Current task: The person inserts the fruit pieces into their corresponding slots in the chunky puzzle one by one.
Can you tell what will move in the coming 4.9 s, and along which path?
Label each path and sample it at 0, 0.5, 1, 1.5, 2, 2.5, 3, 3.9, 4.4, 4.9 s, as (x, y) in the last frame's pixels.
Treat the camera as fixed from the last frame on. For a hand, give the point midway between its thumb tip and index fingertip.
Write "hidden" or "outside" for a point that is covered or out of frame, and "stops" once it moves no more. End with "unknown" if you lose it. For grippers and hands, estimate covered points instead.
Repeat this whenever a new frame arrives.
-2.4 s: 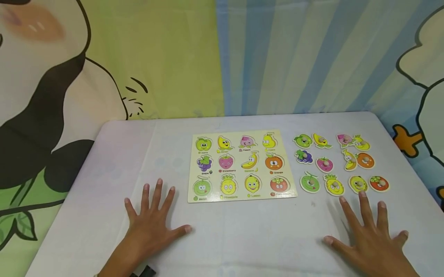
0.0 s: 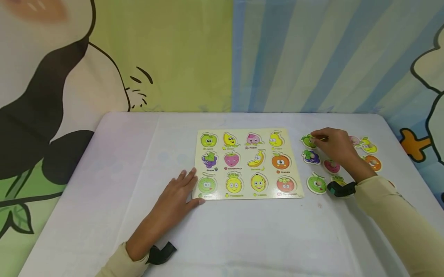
green apple puzzle piece: (310, 141) (310, 141) (309, 140) (296, 129) (275, 127) (258, 128) (238, 132) (210, 138) stops
right hand: (312, 138) (309, 139) (310, 137) (297, 129) (274, 125) (257, 125) (235, 129) (208, 136) stops

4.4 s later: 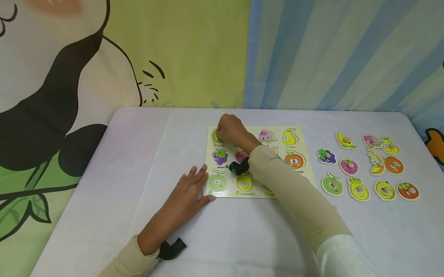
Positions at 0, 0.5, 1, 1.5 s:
right hand: (221, 134) (221, 135) (218, 131) (238, 122)

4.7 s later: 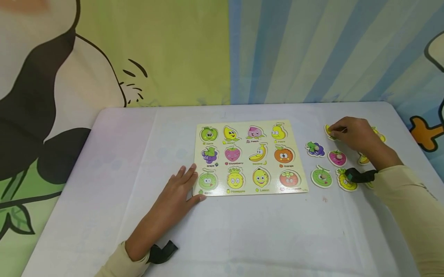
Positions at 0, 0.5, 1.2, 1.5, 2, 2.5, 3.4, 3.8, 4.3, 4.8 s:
yellow mango puzzle piece: (332, 132) (327, 129) (313, 122) (299, 121) (277, 118) (258, 121) (229, 133) stops
right hand: (330, 132) (327, 130) (311, 122) (298, 121) (274, 119) (255, 122) (227, 131) stops

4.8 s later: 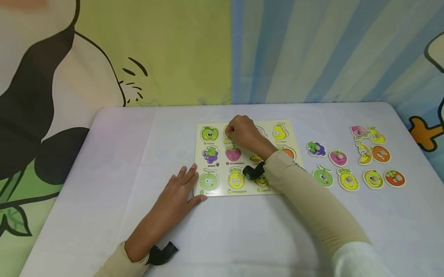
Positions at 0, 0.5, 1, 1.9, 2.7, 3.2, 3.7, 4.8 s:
right hand: (226, 134) (231, 135) (231, 129) (284, 115) (339, 119) (351, 121) (356, 129) (357, 134)

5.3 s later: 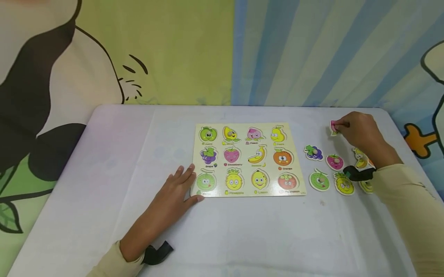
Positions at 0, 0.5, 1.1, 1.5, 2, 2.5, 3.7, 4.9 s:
pink peach puzzle piece: (336, 127) (308, 122) (276, 123) (263, 127) (255, 131) stops
right hand: (336, 127) (307, 121) (275, 122) (261, 125) (254, 128) (252, 131) (250, 132) (264, 124)

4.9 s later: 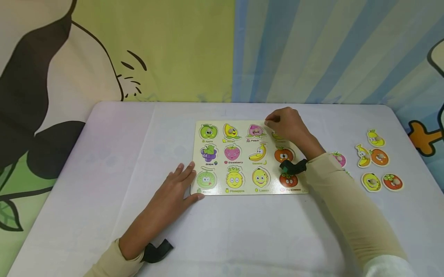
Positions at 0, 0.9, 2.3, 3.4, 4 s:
right hand: (265, 122) (288, 120) (347, 125) (377, 136) (379, 140)

